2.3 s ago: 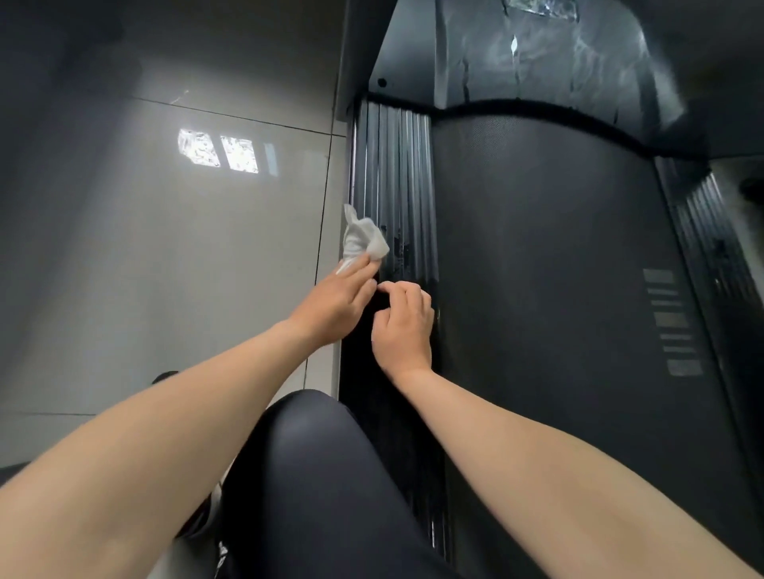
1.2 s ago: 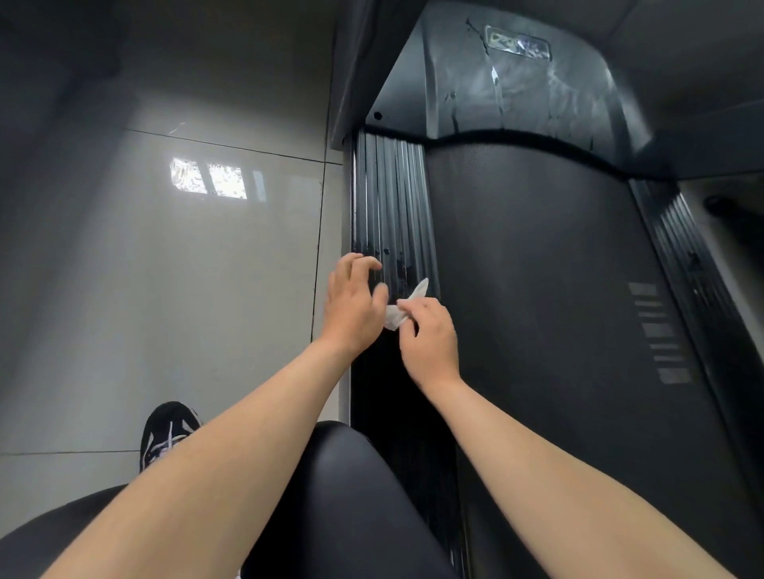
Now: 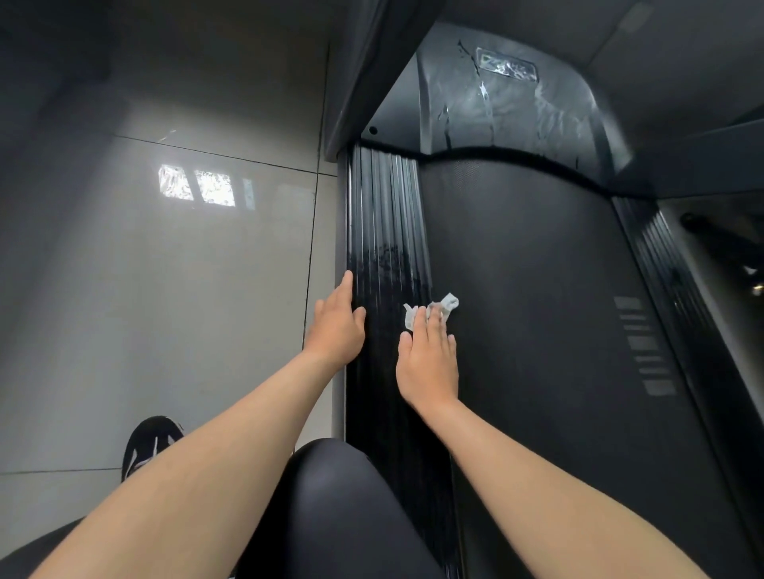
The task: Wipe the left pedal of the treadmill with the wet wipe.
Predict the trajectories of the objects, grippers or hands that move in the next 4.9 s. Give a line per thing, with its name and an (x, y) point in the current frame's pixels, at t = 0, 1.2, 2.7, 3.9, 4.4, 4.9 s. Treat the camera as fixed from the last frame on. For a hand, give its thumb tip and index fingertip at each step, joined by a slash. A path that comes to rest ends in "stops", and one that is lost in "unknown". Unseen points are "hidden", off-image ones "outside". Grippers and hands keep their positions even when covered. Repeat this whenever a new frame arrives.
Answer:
white wet wipe: (429, 312) (406, 246) (329, 296) (326, 278) (332, 220) (355, 206)
left hand: (357, 306)/(346, 270) (359, 307)/(344, 274) (336, 301)/(345, 291) (334, 273)/(344, 283) (338, 230)/(349, 227) (355, 221)/(368, 217)
right hand: (411, 334)/(426, 308) (388, 261)/(398, 242) (362, 259)/(362, 235) (357, 257)/(360, 236) (359, 257)/(360, 235) (363, 256)/(366, 235)

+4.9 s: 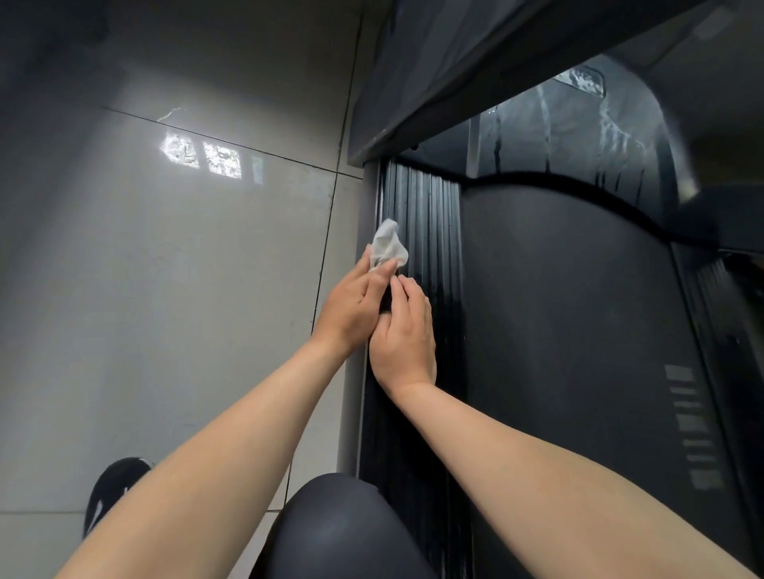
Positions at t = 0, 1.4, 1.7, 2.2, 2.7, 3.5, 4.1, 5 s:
white wet wipe: (387, 245) (400, 272) (403, 217) (402, 236) (449, 281) (447, 241) (454, 285) (452, 192)
left hand: (385, 266)/(401, 258) (401, 307)/(420, 292) (410, 247)/(421, 225) (399, 269)/(411, 253) (432, 288)/(442, 275) (391, 276)/(392, 232) (389, 276)/(393, 235) (398, 240)/(394, 195)
right hand: (391, 308)/(396, 278) (413, 316)/(431, 281) (413, 309)/(426, 277) (416, 313)/(426, 278) (424, 301)/(436, 286) (421, 263)/(419, 240) (425, 290)/(456, 274) (431, 200)/(439, 193)

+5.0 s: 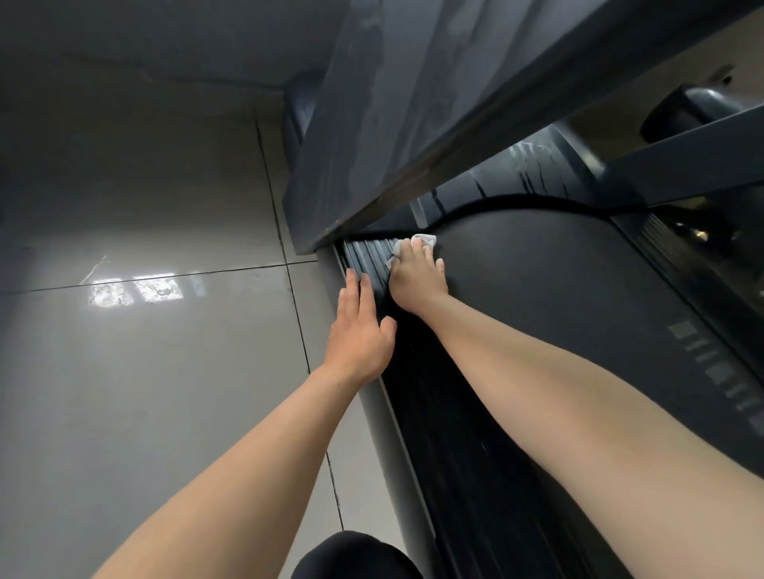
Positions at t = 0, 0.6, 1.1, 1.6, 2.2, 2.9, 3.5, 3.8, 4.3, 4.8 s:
white wet wipe: (413, 247) (411, 245) (368, 257) (353, 254) (342, 253) (449, 304) (376, 268) (349, 249) (355, 312) (375, 363)
left hand: (384, 315)/(362, 273) (385, 315)/(362, 272) (384, 315)/(346, 274) (387, 308)/(344, 272) (389, 312)/(350, 283) (382, 335)/(357, 299) (356, 331)/(360, 297) (335, 319)/(336, 292) (335, 342)/(337, 318) (371, 380)/(364, 358)
right hand: (397, 262)/(401, 252) (398, 263)/(394, 252) (376, 281)/(359, 259) (357, 272)/(340, 254) (338, 279)/(330, 254) (438, 319)/(441, 293) (367, 294)/(362, 266) (343, 295)/(331, 247) (367, 348)/(346, 344) (390, 384)/(382, 329)

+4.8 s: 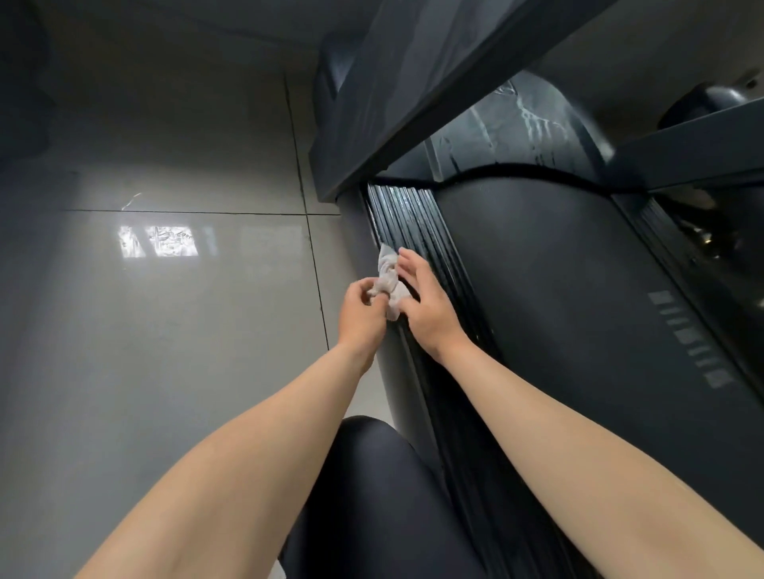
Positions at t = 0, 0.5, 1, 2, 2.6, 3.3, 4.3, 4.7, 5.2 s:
white wet wipe: (388, 282) (376, 280) (363, 311) (355, 286) (351, 289) (351, 254) (350, 266) (340, 278) (325, 296)
left hand: (383, 297)/(378, 280) (388, 309)/(393, 290) (375, 317)/(370, 312) (373, 290)/(365, 281) (358, 288)/(380, 297) (370, 252)/(374, 252) (343, 275)/(349, 257) (307, 271)/(320, 253) (297, 262)/(284, 245)
right hand: (400, 297)/(397, 252) (404, 299)/(394, 287) (419, 289)/(410, 273) (414, 288)/(407, 267) (401, 262)/(397, 239) (402, 263)/(398, 244) (363, 264)/(378, 234) (333, 271)/(352, 227) (337, 273)/(342, 251)

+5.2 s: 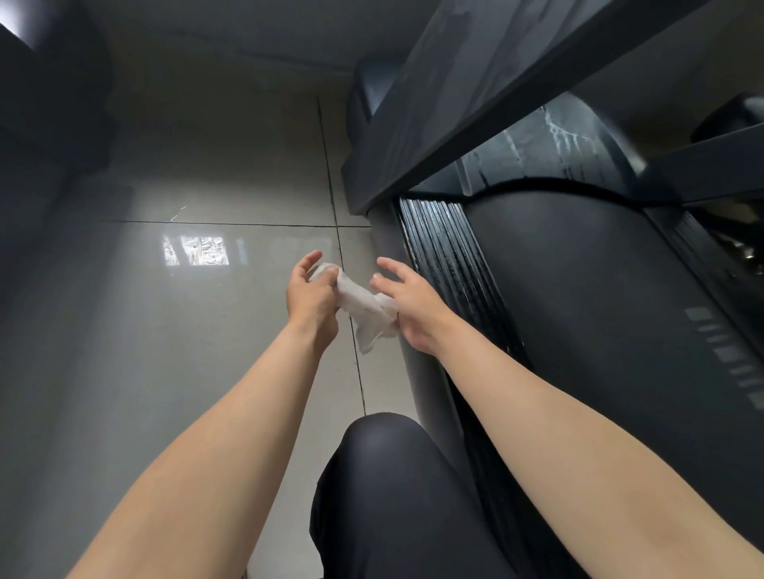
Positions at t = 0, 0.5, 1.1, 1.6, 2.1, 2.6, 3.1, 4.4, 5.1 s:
white wet wipe: (361, 304) (368, 297) (382, 293) (381, 292) (369, 275) (368, 282) (377, 257) (364, 213) (382, 214)
left hand: (335, 271)/(323, 255) (344, 279)/(334, 254) (355, 282)/(364, 267) (361, 280)/(357, 280) (370, 259)/(367, 268) (367, 270)/(344, 268) (366, 247)/(370, 255) (375, 216)/(384, 206) (396, 236)/(390, 218)
right hand: (373, 282)/(377, 262) (401, 292)/(387, 260) (410, 284)/(400, 266) (404, 280)/(406, 277) (388, 278)/(373, 273) (374, 275)/(375, 267) (411, 252)/(402, 244) (401, 226)/(414, 203) (411, 216)/(407, 202)

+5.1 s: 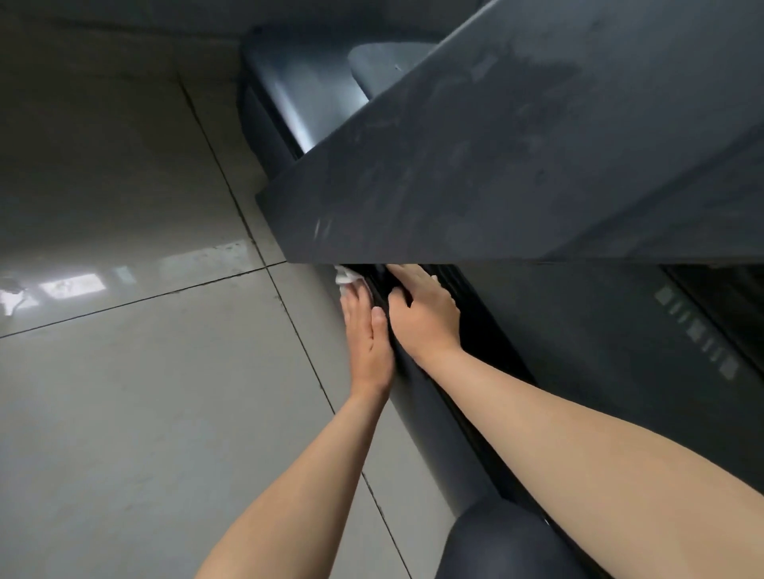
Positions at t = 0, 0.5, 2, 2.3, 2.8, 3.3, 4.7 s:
white wet wipe: (347, 278) (340, 320) (365, 369) (351, 323) (372, 335) (371, 373) (392, 274)
left hand: (376, 307)/(357, 278) (361, 315)/(356, 312) (397, 375)/(380, 360) (370, 318)/(360, 312) (404, 358)/(383, 326) (399, 385)/(375, 365) (413, 302)/(414, 284)
right hand: (397, 287)/(383, 264) (397, 290)/(387, 264) (435, 336)/(414, 306) (436, 334)/(415, 305) (434, 334)/(413, 304) (432, 336)/(415, 308) (439, 325)/(425, 301)

